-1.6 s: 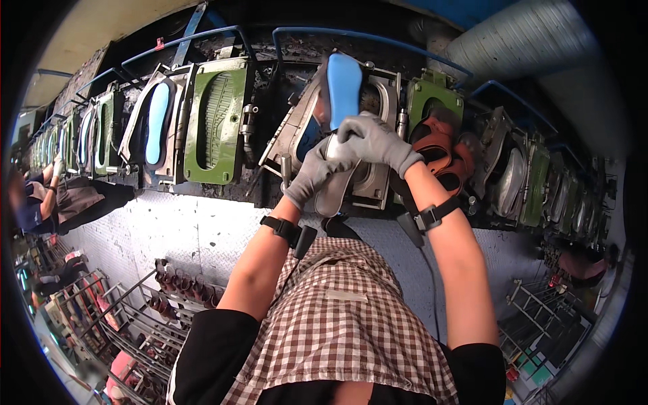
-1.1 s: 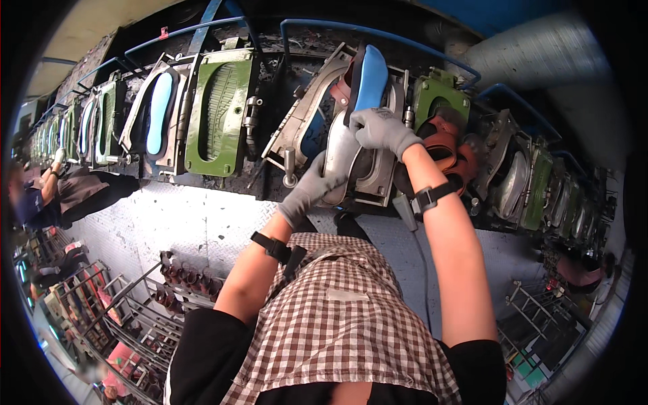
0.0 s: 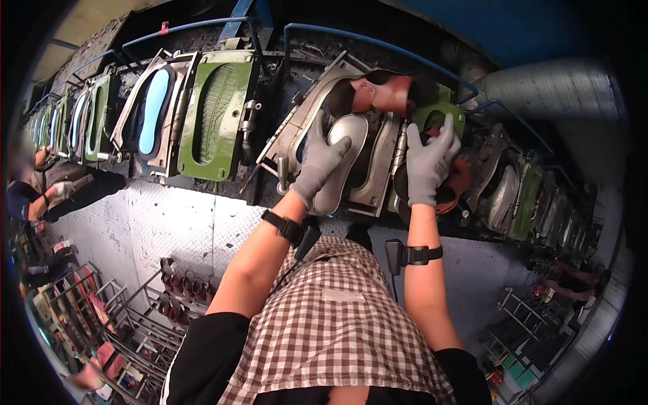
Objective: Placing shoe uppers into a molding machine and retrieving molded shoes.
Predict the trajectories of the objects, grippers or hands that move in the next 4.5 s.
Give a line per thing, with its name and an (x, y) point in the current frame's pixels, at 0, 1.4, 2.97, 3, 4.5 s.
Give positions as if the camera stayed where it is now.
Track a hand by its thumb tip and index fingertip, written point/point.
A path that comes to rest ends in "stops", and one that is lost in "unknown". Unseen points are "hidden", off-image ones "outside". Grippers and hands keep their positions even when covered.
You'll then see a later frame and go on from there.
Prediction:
brown sandal upper with blue underside: (430, 157) (367, 118) (372, 138) (374, 137) (405, 145)
brown sandal upper with blue underside: (456, 180) (456, 180) (456, 180) (456, 180) (509, 195)
silver metal shoe last: (339, 162) (334, 182) hidden hidden hidden
silver metal shoe last: (503, 196) (503, 196) (503, 196) (503, 196) (474, 219)
left hand: (349, 137)/(327, 111) (350, 166)/(344, 145) (372, 133)/(353, 109) (376, 138)/(358, 110) (472, 194)/(467, 193)
right hand: (409, 124)/(448, 111) (354, 149)/(355, 143) (379, 154)/(384, 131) (388, 164)/(398, 140) (495, 221)/(499, 208)

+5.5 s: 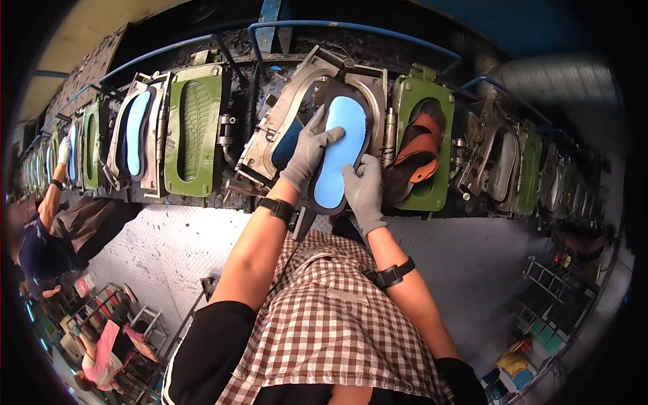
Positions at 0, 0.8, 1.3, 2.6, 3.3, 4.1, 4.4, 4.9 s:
brown sandal upper with blue underside: (415, 154) (424, 139) (525, 176) (498, 179) (502, 164) hidden hidden hidden
brown sandal upper with blue underside: (339, 152) (343, 134) (343, 134) (343, 134) (343, 134) hidden hidden hidden
wheeled metal shoe rack: hidden hidden hidden hidden (398, 390) (398, 390) (412, 392) (394, 388)
left hand: (339, 127)/(323, 105) (414, 147)/(402, 122) (501, 160)/(486, 142) (503, 168)/(492, 160) (467, 226)/(448, 216) (456, 368)/(452, 377) (456, 363)/(454, 365) (445, 360)/(443, 365)
right hand: (343, 167)/(356, 156) (433, 187)/(451, 170) (526, 200)/(526, 191) (501, 184)/(505, 170) (497, 197)/(494, 186) (417, 373)/(411, 382) (405, 389)/(403, 394) (394, 380)/(390, 389)

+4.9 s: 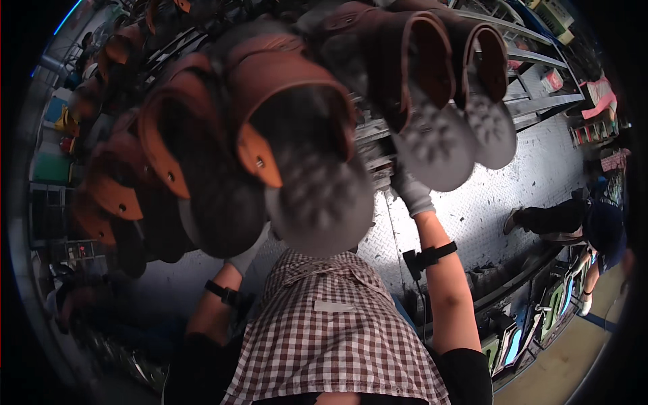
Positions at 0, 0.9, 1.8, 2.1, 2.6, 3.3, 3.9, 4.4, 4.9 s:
brown sandal upper with blue underside: hidden hidden hidden (201, 190) (274, 322) outside outside outside outside
brown sandal upper with blue underside: hidden hidden hidden (187, 174) (281, 318) outside stops
brown sandal upper with blue underside: hidden hidden hidden (230, 187) (254, 384) (165, 402) stops
brown sandal upper with blue underside: hidden hidden hidden (250, 196) (234, 395) (153, 393) stops
silver metal shoe last: hidden hidden hidden hidden outside outside outside (327, 400) hidden
wheeled metal shoe rack: (375, 142) (369, 92) hidden hidden (425, 122) stops
left hand: (286, 203)/(280, 191) (210, 200)/(202, 192) (192, 162)/(192, 163) (191, 187)/(194, 183) (267, 300)/(283, 300) outside/(192, 402) outside outside outside
right hand: (391, 165)/(392, 148) (417, 120)/(422, 103) (224, 140)/(231, 137) (237, 207)/(253, 208) (240, 381)/(244, 389) (158, 379)/(154, 380) outside outside outside

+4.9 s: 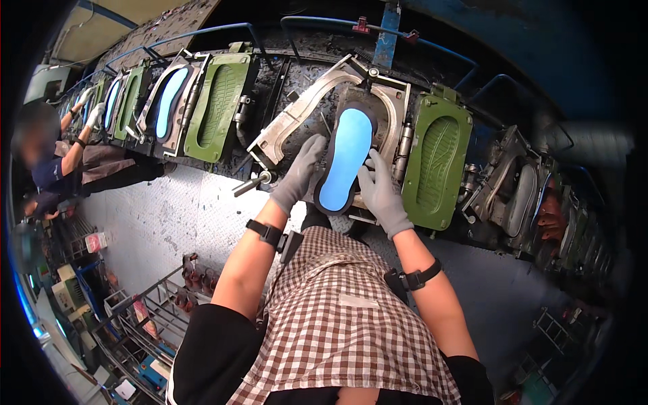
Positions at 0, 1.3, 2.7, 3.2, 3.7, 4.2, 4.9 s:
brown sandal upper with blue underside: (344, 159) (382, 137) stops
brown sandal upper with blue underside: (549, 211) (549, 211) (513, 218) (519, 214) (533, 204) (540, 206) (540, 206)
brown sandal upper with blue underside: (553, 226) (553, 226) (553, 226) (553, 226) (553, 226) (558, 228) (586, 246)
brown sandal upper with blue underside: (556, 239) (556, 239) (556, 239) (556, 239) (556, 239) (561, 240) (593, 255)
left hand: (324, 147)/(330, 139) (375, 158)/(361, 130) (492, 235)/(487, 224) (521, 202)/(513, 190) (524, 211)/(509, 188) (551, 227)/(549, 219) (566, 219)/(558, 217)
right hand: (357, 172)/(366, 153) (529, 239)/(533, 239) (509, 256)/(503, 248) (515, 222)/(521, 207) (535, 226)/(540, 211) (566, 259)/(570, 252) (582, 260)/(582, 252)

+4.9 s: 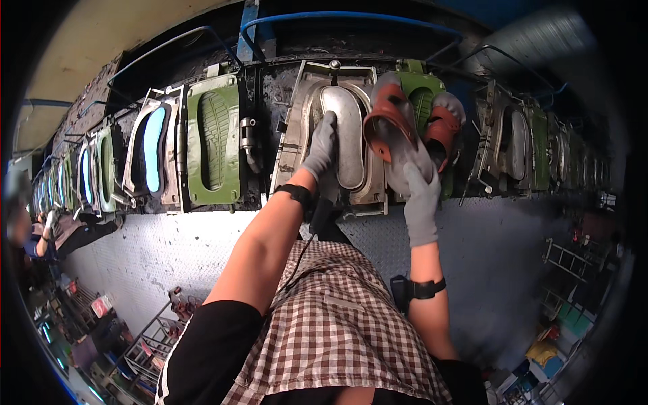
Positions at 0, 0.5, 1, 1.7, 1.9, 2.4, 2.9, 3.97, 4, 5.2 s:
brown sandal upper with blue underside: (393, 130) (334, 118) (335, 164) (343, 131) (345, 135) (356, 134) stops
brown sandal upper with blue underside: (441, 132) (441, 132) (441, 132) (441, 132) (441, 132) (491, 140) (551, 146) (516, 160) (516, 159) (525, 160)
silver metal shoe last: (345, 137) (332, 184) hidden hidden hidden hidden hidden hidden hidden hidden
left hand: (331, 111)/(337, 117) (309, 156)/(323, 166) (342, 135)/(329, 136) (344, 102)/(327, 92) (353, 145)/(316, 130) (475, 156)/(473, 142) (511, 141)/(503, 137) (502, 152)/(497, 151) (504, 146)/(500, 147) (463, 257)/(447, 253)
right hand: (409, 164)/(414, 148) (342, 159)/(338, 145) (351, 171)/(360, 156) (363, 131)/(369, 108) (376, 154)/(375, 131) (489, 177)/(493, 167) (548, 164)/(545, 158) (511, 163)/(510, 149) (508, 162)/(508, 149) (507, 172)/(501, 165)

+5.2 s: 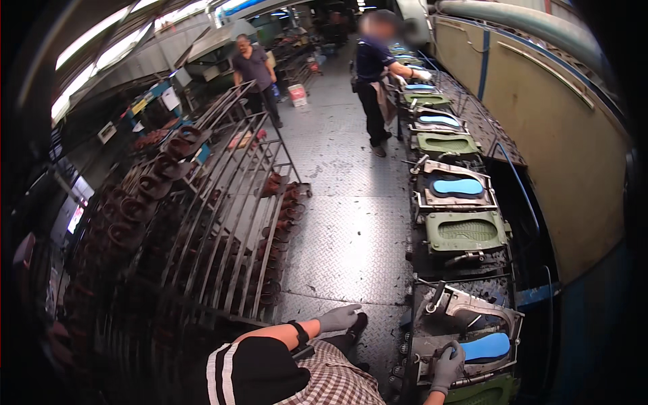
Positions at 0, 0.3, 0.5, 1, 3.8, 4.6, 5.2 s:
left hand: (357, 317)/(359, 307) (274, 334)/(275, 329) (249, 353)/(251, 351) (223, 374)/(227, 371) (200, 341)/(203, 339) (127, 336)/(126, 336) (123, 322)/(127, 325)
right hand: (450, 347)/(454, 343) (385, 344)/(388, 337) (345, 342)/(346, 331) (208, 204)/(219, 193) (316, 349)/(317, 351) (140, 332)/(139, 318) (137, 299)/(140, 292)

